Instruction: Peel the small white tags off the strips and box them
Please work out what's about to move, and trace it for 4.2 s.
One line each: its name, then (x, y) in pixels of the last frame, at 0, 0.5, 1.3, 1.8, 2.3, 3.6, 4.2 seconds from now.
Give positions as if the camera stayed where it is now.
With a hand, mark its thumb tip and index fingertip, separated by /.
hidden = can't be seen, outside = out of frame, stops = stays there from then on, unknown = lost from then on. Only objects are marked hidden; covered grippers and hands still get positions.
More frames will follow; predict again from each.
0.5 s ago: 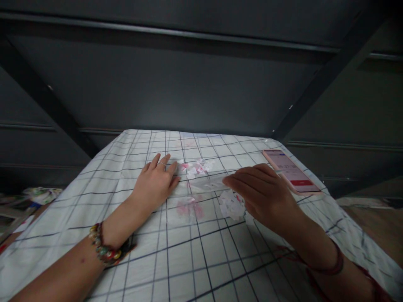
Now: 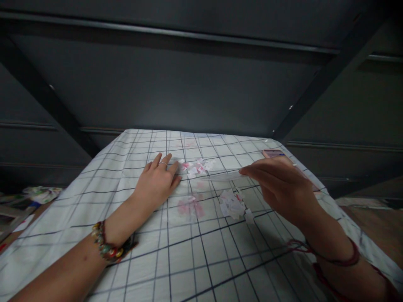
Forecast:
clear plastic ruler: (225, 176) (223, 173) (227, 174) (222, 173) (221, 178) (221, 171) (216, 172)
right hand: (260, 172)/(238, 177) (257, 174)/(234, 175) (259, 174)/(235, 176) (259, 174)/(236, 178) (257, 174)/(236, 178) (251, 172)/(231, 173) (248, 173)/(227, 172)

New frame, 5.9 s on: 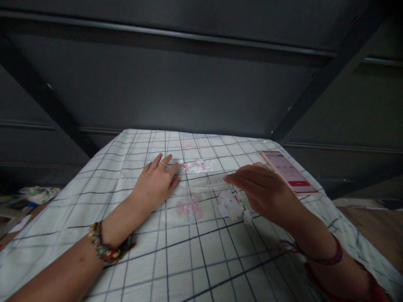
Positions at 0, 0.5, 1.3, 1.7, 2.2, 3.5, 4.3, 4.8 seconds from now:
clear plastic ruler: (213, 182) (217, 174) (231, 169) (237, 169) (239, 177) (247, 184) (237, 176) (233, 178)
right hand: (246, 179)/(224, 184) (249, 173)/(231, 175) (255, 167)/(238, 169) (259, 165)/(244, 169) (271, 170)/(250, 175) (280, 172)/(259, 179) (272, 170)/(250, 175) (268, 173)/(249, 180)

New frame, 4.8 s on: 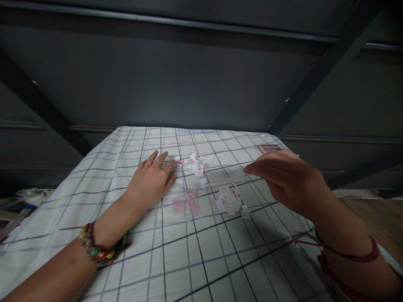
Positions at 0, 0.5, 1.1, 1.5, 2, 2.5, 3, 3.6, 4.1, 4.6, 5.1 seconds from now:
clear plastic ruler: (230, 174) (231, 173) (231, 170) (227, 174) (237, 185) (249, 176) (239, 168) (231, 173) (235, 169) (234, 172) (246, 173)
right hand: (265, 167)/(246, 174) (265, 167)/(246, 172) (267, 165)/(246, 170) (265, 168)/(244, 175) (274, 174)/(251, 184) (282, 164)/(263, 174) (274, 163)/(251, 169) (269, 166)/(247, 173) (270, 164)/(249, 169) (274, 165)/(250, 170) (276, 162)/(257, 168)

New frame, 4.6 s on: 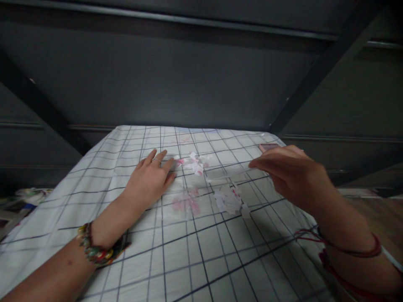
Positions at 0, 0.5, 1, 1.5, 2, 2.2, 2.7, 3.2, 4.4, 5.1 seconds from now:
clear plastic ruler: (234, 171) (247, 172) (231, 172) (228, 175) (224, 175) (217, 173) (236, 159) (236, 163) (223, 186) (223, 168)
right hand: (274, 164)/(251, 169) (277, 162)/(258, 168) (266, 166)/(244, 171) (267, 169)/(244, 177) (257, 171)/(231, 177) (252, 171)/(228, 177) (262, 160)/(242, 160) (263, 160)/(246, 163) (261, 175)/(242, 184) (256, 166)/(237, 169)

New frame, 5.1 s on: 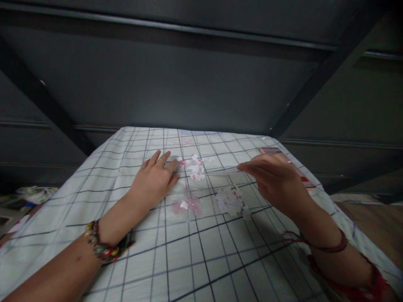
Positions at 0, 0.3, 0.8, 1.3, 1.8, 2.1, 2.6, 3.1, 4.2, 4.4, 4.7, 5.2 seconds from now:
clear plastic ruler: (225, 170) (228, 172) (227, 185) (235, 179) (238, 172) (237, 178) (243, 171) (242, 173) (247, 176) (236, 177) (238, 179) (224, 176)
right hand: (258, 169)/(239, 172) (262, 170)/(241, 175) (260, 176)/(237, 184) (271, 172)/(249, 179) (275, 168)/(252, 170) (272, 170)/(250, 174) (279, 166)/(258, 168) (283, 167)/(257, 171) (280, 168)/(259, 177) (270, 171)/(249, 180) (266, 172)/(249, 181) (256, 171)/(234, 177)

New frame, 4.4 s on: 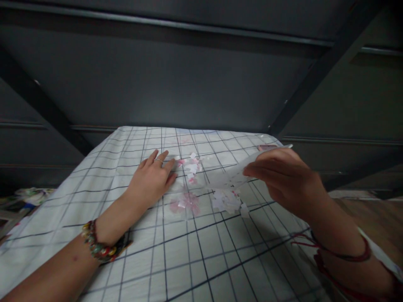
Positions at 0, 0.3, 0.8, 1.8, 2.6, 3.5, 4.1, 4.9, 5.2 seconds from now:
clear plastic ruler: (233, 174) (234, 177) (220, 174) (227, 169) (228, 167) (226, 182) (225, 173) (233, 181) (234, 180)
left hand: (173, 173)/(174, 160) (173, 173)/(173, 160) (172, 173)/(173, 160) (172, 174)/(173, 160) (172, 174)/(173, 160) (173, 175)/(164, 158) (173, 176)/(161, 163) (173, 176)/(167, 162) (173, 176)/(167, 164)
right hand: (266, 168)/(245, 177) (262, 169)/(245, 179) (253, 169)/(231, 175) (262, 166)/(239, 169) (262, 164)/(242, 168) (261, 173)/(241, 180) (255, 172)/(231, 176) (271, 171)/(250, 178) (276, 171)/(252, 178)

